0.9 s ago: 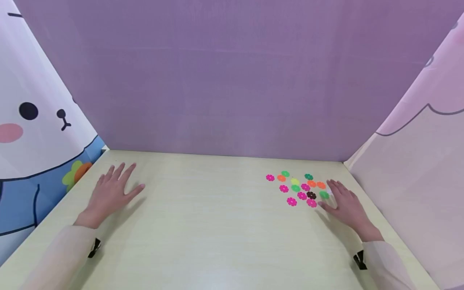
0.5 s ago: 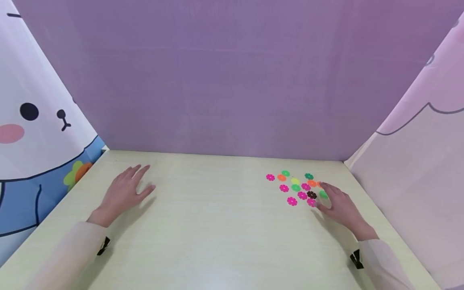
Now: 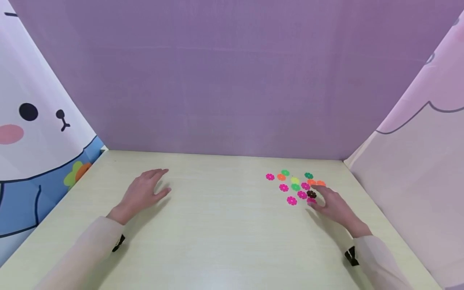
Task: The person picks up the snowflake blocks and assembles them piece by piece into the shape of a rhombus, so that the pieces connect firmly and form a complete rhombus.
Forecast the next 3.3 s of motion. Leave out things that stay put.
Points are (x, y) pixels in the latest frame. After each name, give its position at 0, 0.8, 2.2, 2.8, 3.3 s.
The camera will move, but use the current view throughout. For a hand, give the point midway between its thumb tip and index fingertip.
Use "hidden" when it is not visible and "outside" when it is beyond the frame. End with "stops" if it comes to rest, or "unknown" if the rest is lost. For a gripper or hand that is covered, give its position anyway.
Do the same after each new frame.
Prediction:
left hand: (166, 180) (200, 181) (248, 178) (258, 178) (265, 177)
right hand: (310, 196) (300, 197) (291, 202) stops

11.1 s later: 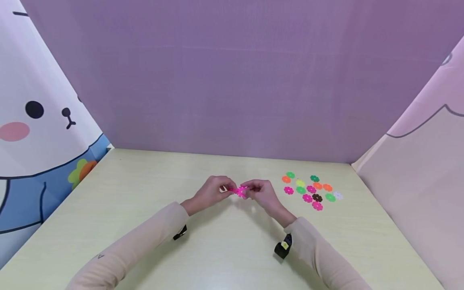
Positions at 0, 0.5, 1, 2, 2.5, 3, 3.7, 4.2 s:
pink snowflake block: (237, 191) (236, 191) (236, 192) (227, 190) (224, 190) stops
pink snowflake block: (242, 192) (242, 192) (241, 193) (233, 191) (231, 191) stops
left hand: (234, 192) (234, 193) (235, 194) (227, 192) (225, 193) stops
right hand: (242, 189) (241, 190) (241, 190) (261, 190) (280, 187) (288, 190) stops

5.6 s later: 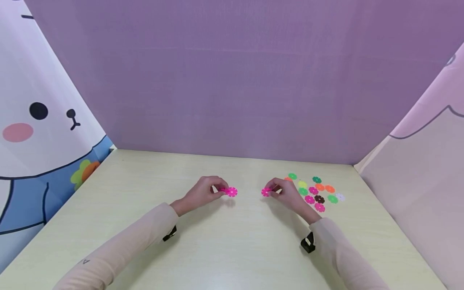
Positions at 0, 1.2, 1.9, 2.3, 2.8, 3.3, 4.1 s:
pink snowflake block: (266, 192) (243, 193) stops
right hand: (266, 191) (243, 193) (241, 192) stops

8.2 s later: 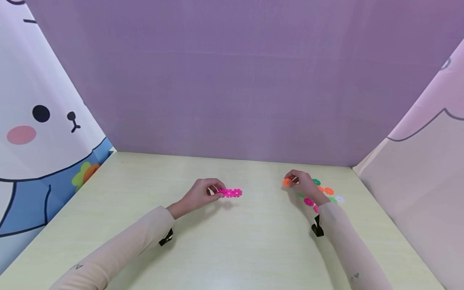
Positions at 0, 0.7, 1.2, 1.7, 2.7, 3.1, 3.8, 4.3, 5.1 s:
orange snowflake block: (286, 183) (273, 188) (260, 193) (252, 194) (248, 195) stops
right hand: (286, 182) (272, 188) (259, 192) (251, 193) (246, 193) stops

